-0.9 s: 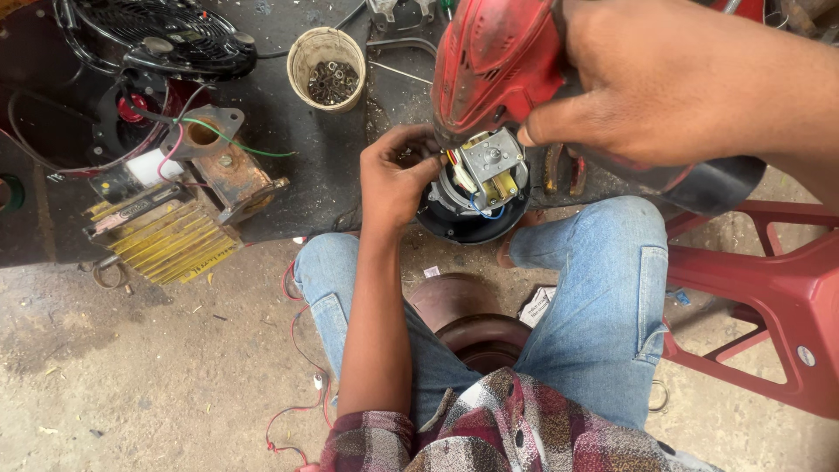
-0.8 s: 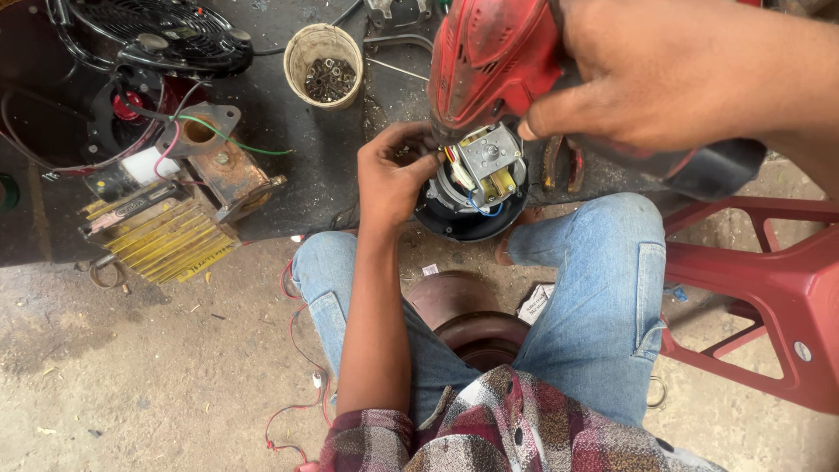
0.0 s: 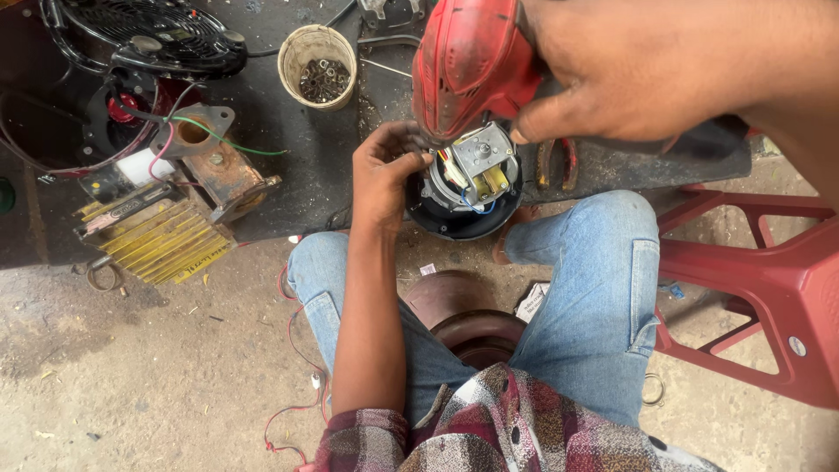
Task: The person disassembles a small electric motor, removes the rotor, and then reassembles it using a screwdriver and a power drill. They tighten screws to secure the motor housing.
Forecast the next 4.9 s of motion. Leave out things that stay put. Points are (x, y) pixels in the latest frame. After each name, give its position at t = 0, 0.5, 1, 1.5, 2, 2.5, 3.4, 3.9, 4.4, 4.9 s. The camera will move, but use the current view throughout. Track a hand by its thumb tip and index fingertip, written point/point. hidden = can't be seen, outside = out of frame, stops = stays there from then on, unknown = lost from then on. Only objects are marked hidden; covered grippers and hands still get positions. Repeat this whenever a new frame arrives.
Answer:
red cordless power drill: (482, 66) (476, 67) (486, 76) (619, 177) (585, 269) (601, 267) (622, 217) (627, 211) (596, 151) (593, 146)
left hand: (426, 159)/(421, 129) (427, 160)/(420, 132) (387, 163)/(386, 140) (418, 134)/(420, 149) (416, 156)/(410, 151) (404, 150)/(404, 145) (479, 216)/(478, 221) (482, 217)/(488, 212) (485, 221)/(492, 218) (493, 222)/(501, 228)
right hand: (528, 130)/(564, 84) (523, 135)/(567, 78) (524, 141)/(557, 120) (612, 238)/(602, 188) (581, 310)/(575, 293) (590, 303)/(586, 289) (608, 240)/(602, 209) (611, 226)/(608, 199) (582, 169)/(576, 155) (528, 216)/(530, 200)

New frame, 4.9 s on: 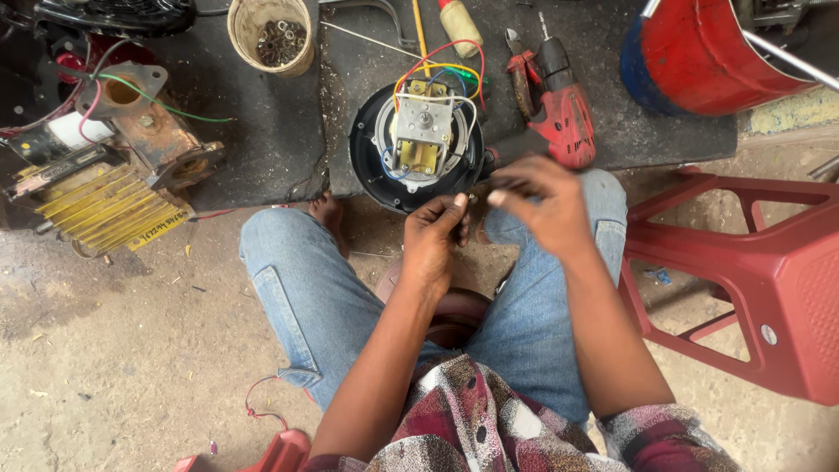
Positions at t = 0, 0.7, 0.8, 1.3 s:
left hand: (462, 198)/(470, 205) (446, 187)/(455, 191) stops
right hand: (497, 194)/(500, 177) (462, 173)/(466, 163) stops

